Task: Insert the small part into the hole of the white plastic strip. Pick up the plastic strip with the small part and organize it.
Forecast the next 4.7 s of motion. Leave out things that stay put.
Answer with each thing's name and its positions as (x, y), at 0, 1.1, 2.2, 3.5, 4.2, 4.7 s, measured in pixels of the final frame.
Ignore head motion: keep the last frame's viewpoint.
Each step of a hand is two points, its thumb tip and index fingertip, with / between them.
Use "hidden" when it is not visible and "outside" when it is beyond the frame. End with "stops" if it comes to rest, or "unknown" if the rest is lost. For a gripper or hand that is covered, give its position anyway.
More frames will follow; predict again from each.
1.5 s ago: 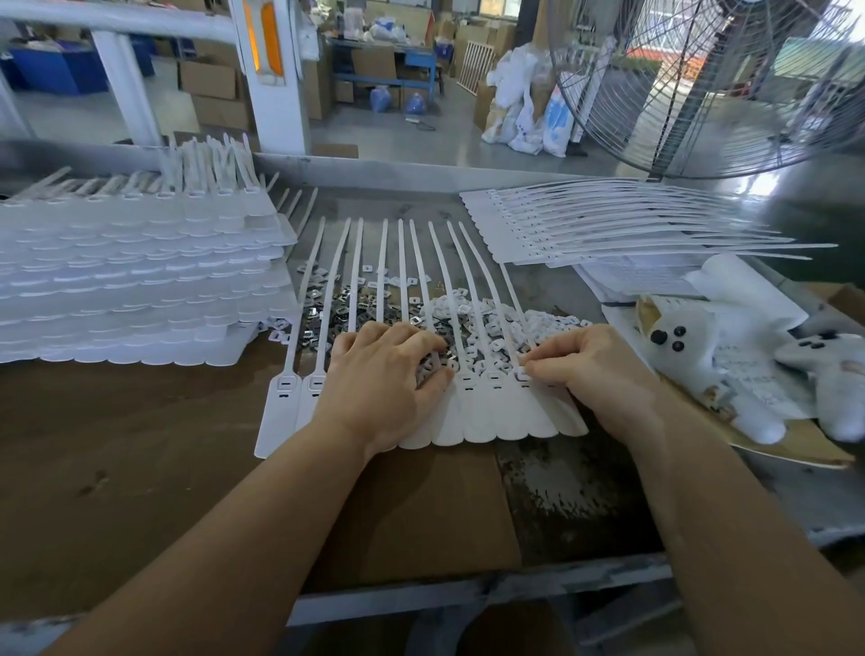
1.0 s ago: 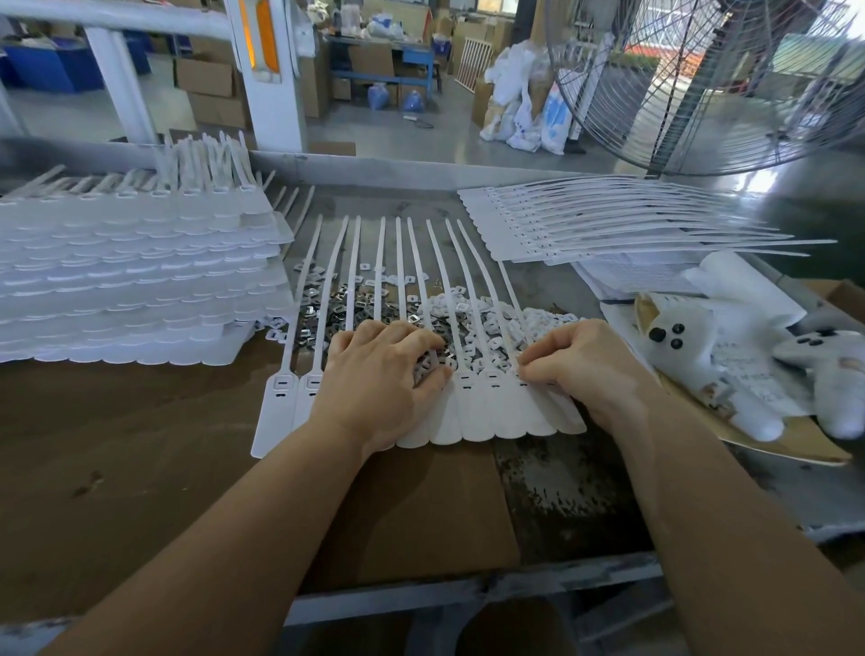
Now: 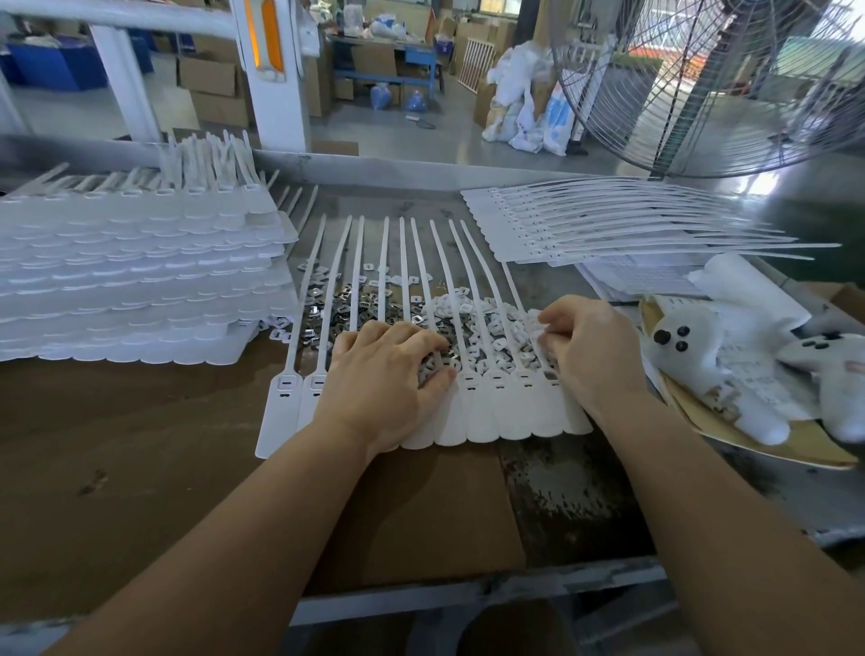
white plastic seal strip: (457, 388) (459, 386) (458, 386) (455, 368) (469, 302) (437, 326)
small white plastic cap: (537, 322) (548, 365) hidden hidden hidden hidden
left hand: (455, 358)/(449, 330) (456, 358)/(449, 330) (455, 363)/(442, 321) (451, 338)/(441, 324) (419, 322)/(410, 287) (369, 294)/(334, 239)
right hand: (550, 327)/(542, 312) (547, 360)/(546, 359) (560, 348)/(557, 361) (546, 350)/(537, 336) (584, 310)/(592, 289) (541, 342)/(550, 317)

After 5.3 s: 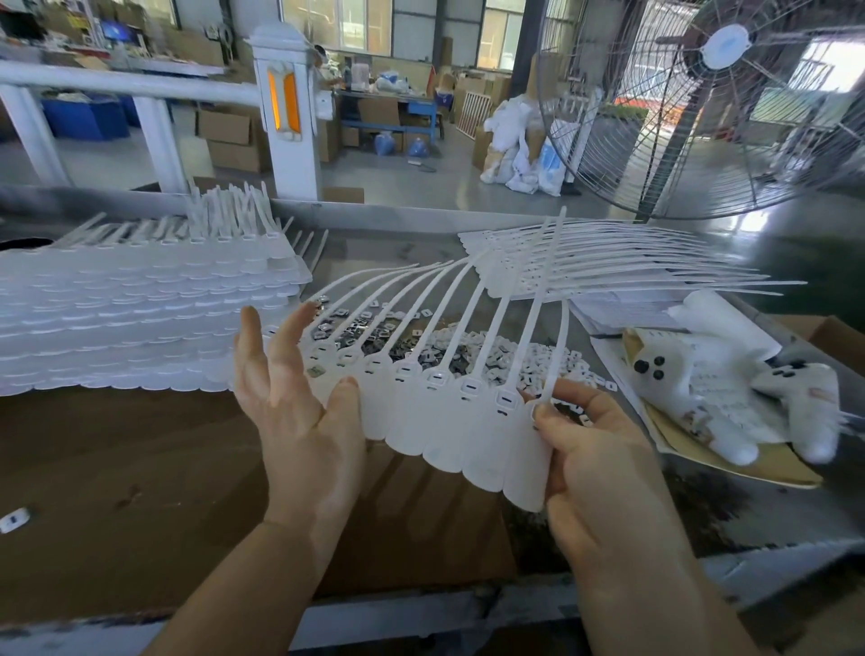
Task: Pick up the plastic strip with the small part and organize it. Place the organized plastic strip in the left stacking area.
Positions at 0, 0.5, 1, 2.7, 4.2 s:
white plastic seal strip: (430, 392) (436, 368) (436, 296) (147, 251) (147, 251)
white plastic seal strip: (574, 257) (574, 257) (574, 257) (507, 262) (264, 252)
left hand: (346, 379)/(327, 303) (360, 351)/(340, 281) (383, 298)/(379, 231) (307, 300)/(297, 270) (248, 298)/(267, 287)
right hand: (527, 406)/(535, 379) (536, 391)/(547, 364) (552, 349)/(576, 323) (482, 291)/(495, 285) (403, 280)/(368, 301)

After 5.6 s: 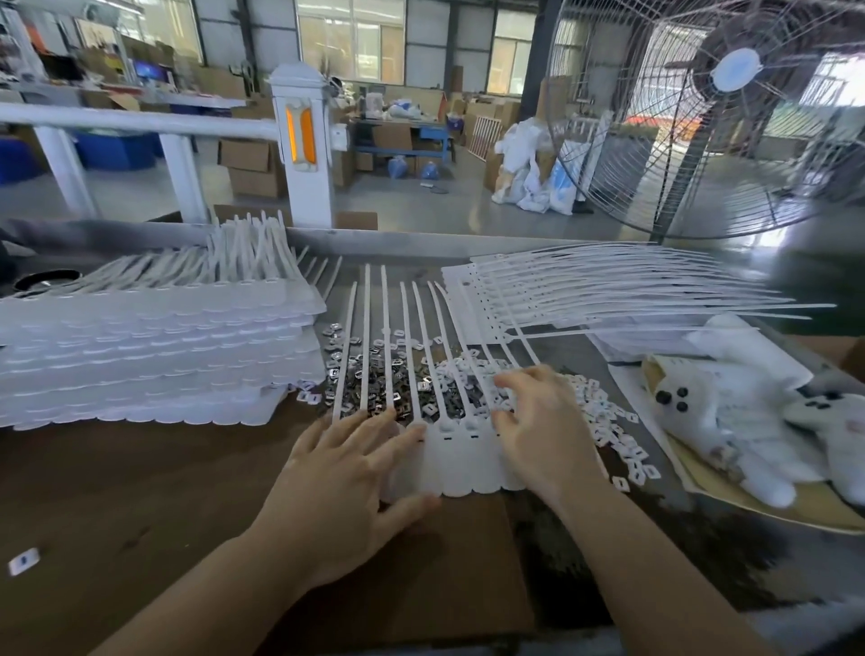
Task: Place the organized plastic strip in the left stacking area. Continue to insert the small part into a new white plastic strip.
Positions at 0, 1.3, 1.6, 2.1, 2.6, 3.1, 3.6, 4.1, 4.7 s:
white plastic seal strip: (473, 419) (446, 426) stops
small metal insert: hidden hidden hidden hidden (394, 372) (356, 389) (349, 402) hidden hidden
left hand: (440, 489)/(435, 404) (399, 380)/(401, 375) (400, 379)/(403, 359) (403, 379)/(402, 379) (396, 372)/(398, 366) (353, 392)/(361, 391) (353, 400)/(351, 401) (356, 392)/(366, 384) (376, 377)/(387, 369)
right hand: (494, 397)/(489, 366) (450, 395)/(440, 391) stops

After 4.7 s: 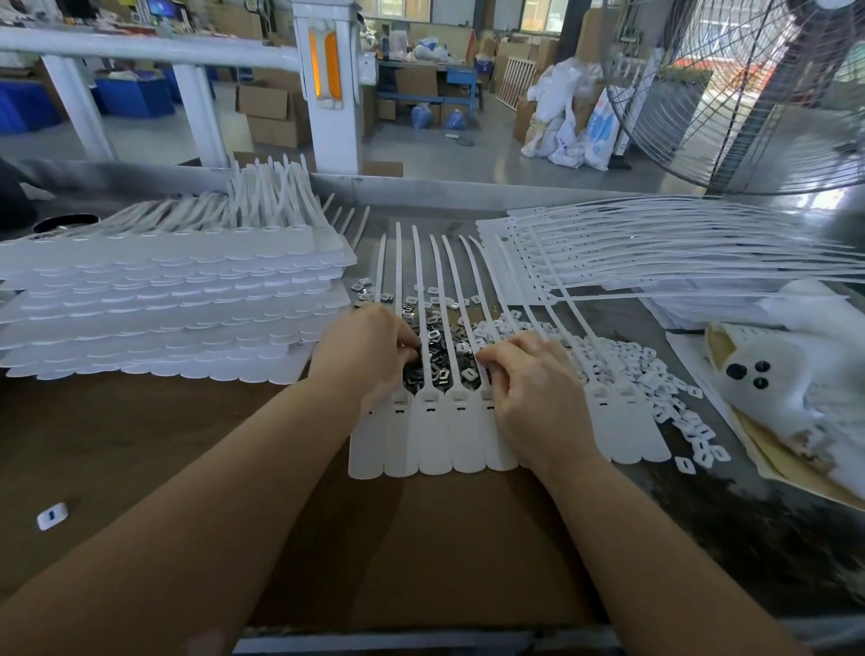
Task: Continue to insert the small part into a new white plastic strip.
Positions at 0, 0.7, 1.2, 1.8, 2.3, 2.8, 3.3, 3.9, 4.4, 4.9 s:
white plastic seal strip: (487, 394) (487, 392) (487, 392) (489, 394) (485, 399) (479, 409) (468, 409) (487, 417) stops
small metal insert: hidden (383, 354) (367, 393) (371, 402) (366, 403) hidden hidden hidden hidden hidden
small metal insert: hidden hidden hidden hidden hidden hidden hidden (400, 385) (396, 404) (397, 406)
left hand: (411, 337)/(422, 329) (385, 350)/(385, 355) (358, 389)/(368, 391) (364, 395)/(381, 386) (361, 382)/(376, 382) (416, 366)/(416, 339) (415, 366)/(415, 338) (378, 358)/(394, 335) (377, 360)/(396, 339) (374, 363)/(401, 332)
right hand: (493, 357)/(482, 355) (492, 359)/(482, 358) (493, 363)/(483, 359) (495, 363)/(483, 360) (497, 368)/(480, 363) (457, 335)/(453, 329) (445, 327)/(429, 323) (403, 380)/(399, 386) (400, 387)/(401, 380) (460, 341)/(441, 335)

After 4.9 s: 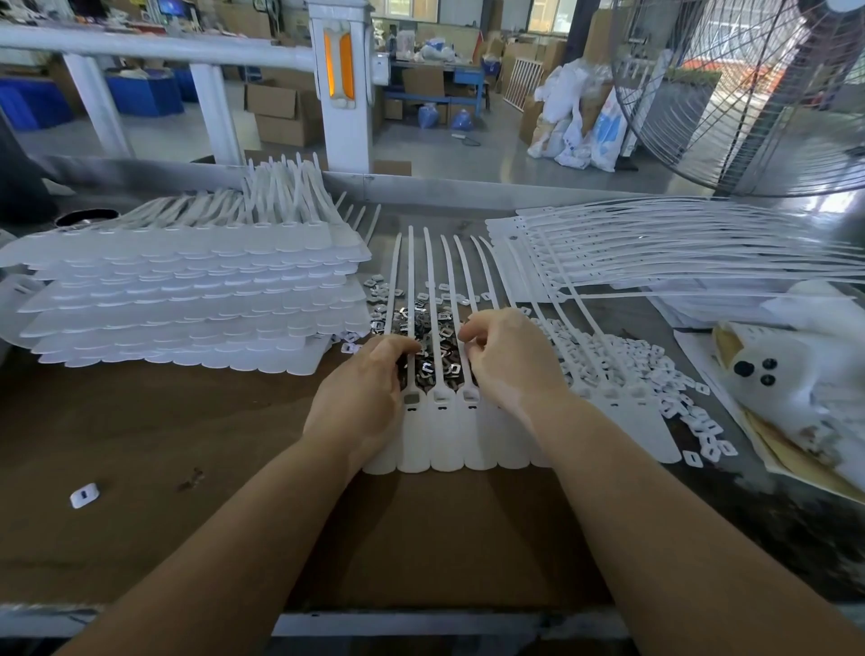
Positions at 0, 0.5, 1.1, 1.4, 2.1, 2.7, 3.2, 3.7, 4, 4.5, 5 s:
small metal insert: hidden hidden hidden hidden hidden (456, 347) (446, 365) (438, 389) (436, 398) stops
right hand: (472, 337)/(454, 331) (454, 340)/(441, 330) (451, 343)/(440, 336) (448, 345)/(441, 327) (455, 335)/(451, 333) (457, 345)/(450, 347) (453, 359)/(442, 361) (438, 376)/(431, 380) (434, 392)/(431, 393) (470, 348)/(454, 345) (446, 350)/(434, 344)

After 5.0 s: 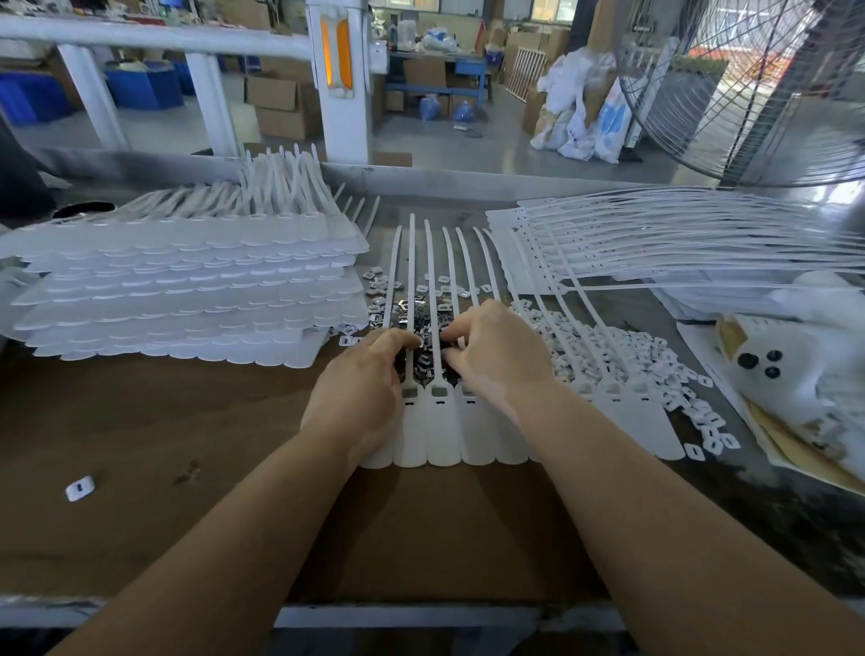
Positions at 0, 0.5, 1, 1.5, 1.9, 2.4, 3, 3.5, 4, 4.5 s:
white plastic seal strip: (493, 407) (492, 407) (492, 405) (498, 390) (499, 390) (498, 392) (498, 401) (498, 396) (495, 410) (498, 396)
right hand: (447, 342)/(435, 336) (452, 340)/(446, 325) (456, 328)/(443, 329) (473, 322)/(461, 320) (480, 328)/(467, 318) (487, 321)/(473, 318) (482, 357)/(462, 340) (475, 337)/(462, 341) (453, 360)/(438, 360) (460, 339)/(455, 335)

